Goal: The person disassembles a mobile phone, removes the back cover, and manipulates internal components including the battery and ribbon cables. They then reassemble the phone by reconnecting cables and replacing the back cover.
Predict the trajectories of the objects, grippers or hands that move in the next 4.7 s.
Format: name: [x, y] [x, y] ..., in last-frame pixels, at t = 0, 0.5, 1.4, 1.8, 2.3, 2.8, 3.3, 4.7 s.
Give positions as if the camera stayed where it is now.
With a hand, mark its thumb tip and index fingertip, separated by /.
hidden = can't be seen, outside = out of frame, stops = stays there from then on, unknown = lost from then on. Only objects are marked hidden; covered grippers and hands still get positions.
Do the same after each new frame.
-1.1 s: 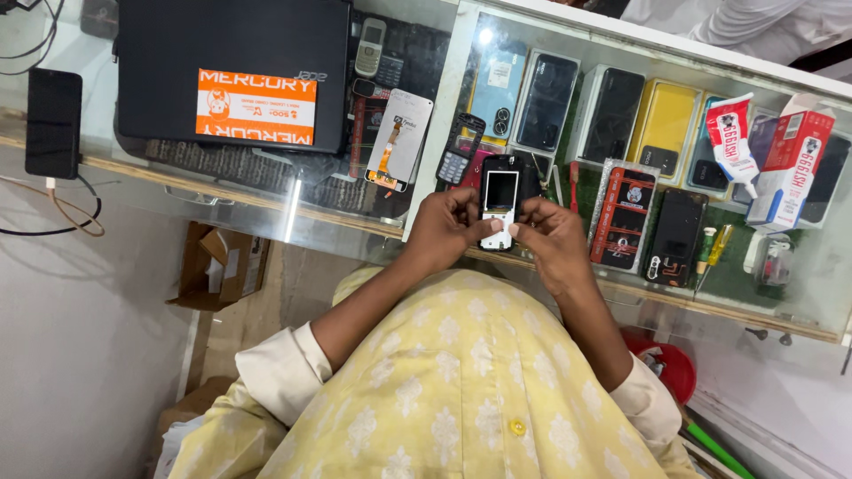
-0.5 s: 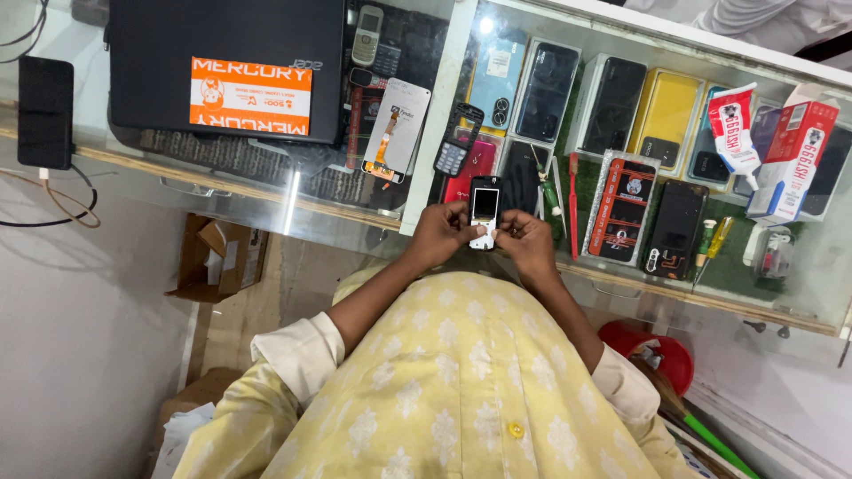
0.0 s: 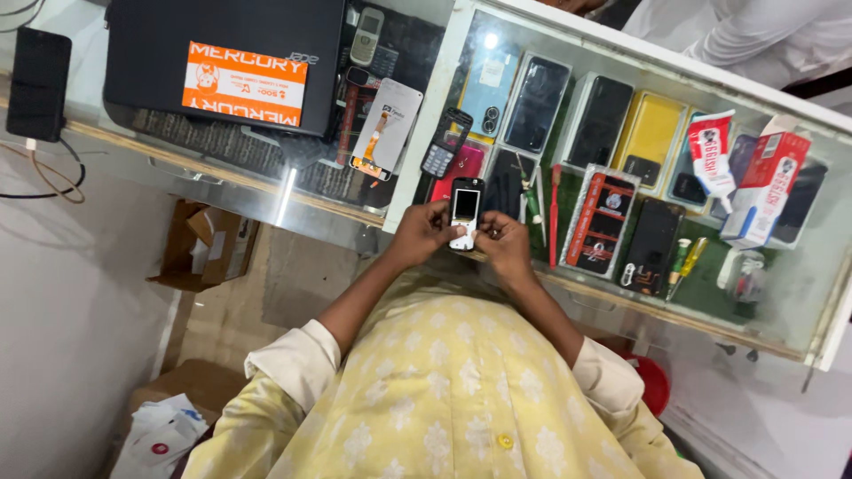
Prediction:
left hand: [471, 228]/[457, 222] [469, 220]/[462, 211] [484, 216]/[476, 207] [482, 216]/[473, 209] [476, 219]/[467, 215] stops
right hand: [467, 223]/[468, 212] [460, 214]/[461, 202] [472, 209]/[480, 195] [469, 211]/[472, 199] [465, 212]/[471, 202] stops

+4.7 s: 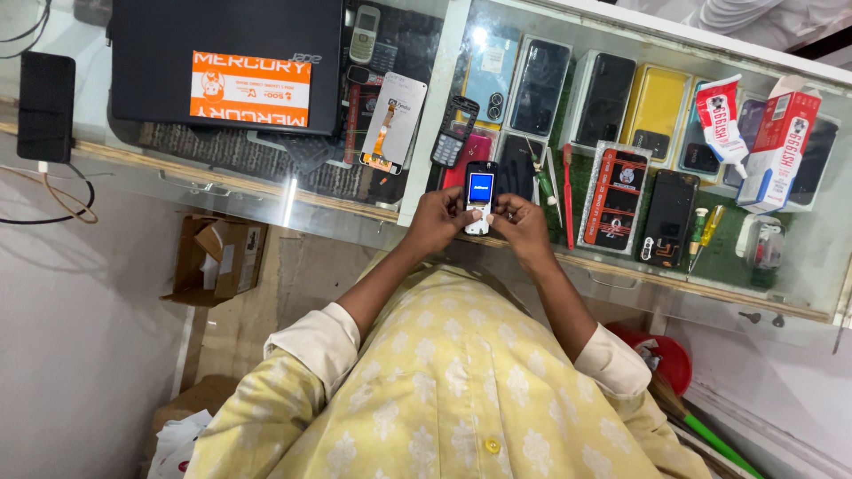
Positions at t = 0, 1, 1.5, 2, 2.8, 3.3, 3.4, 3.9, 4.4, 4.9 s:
left hand: [488, 211]/[482, 204] [483, 210]/[465, 208] [475, 209]/[469, 204] [477, 210]/[473, 201] [481, 204]/[479, 193] [484, 206]/[477, 203] [484, 206]/[477, 203] [486, 207]/[480, 204] [485, 209]/[482, 201] [483, 210]/[469, 212]
right hand: [478, 208]/[481, 196] outside unknown

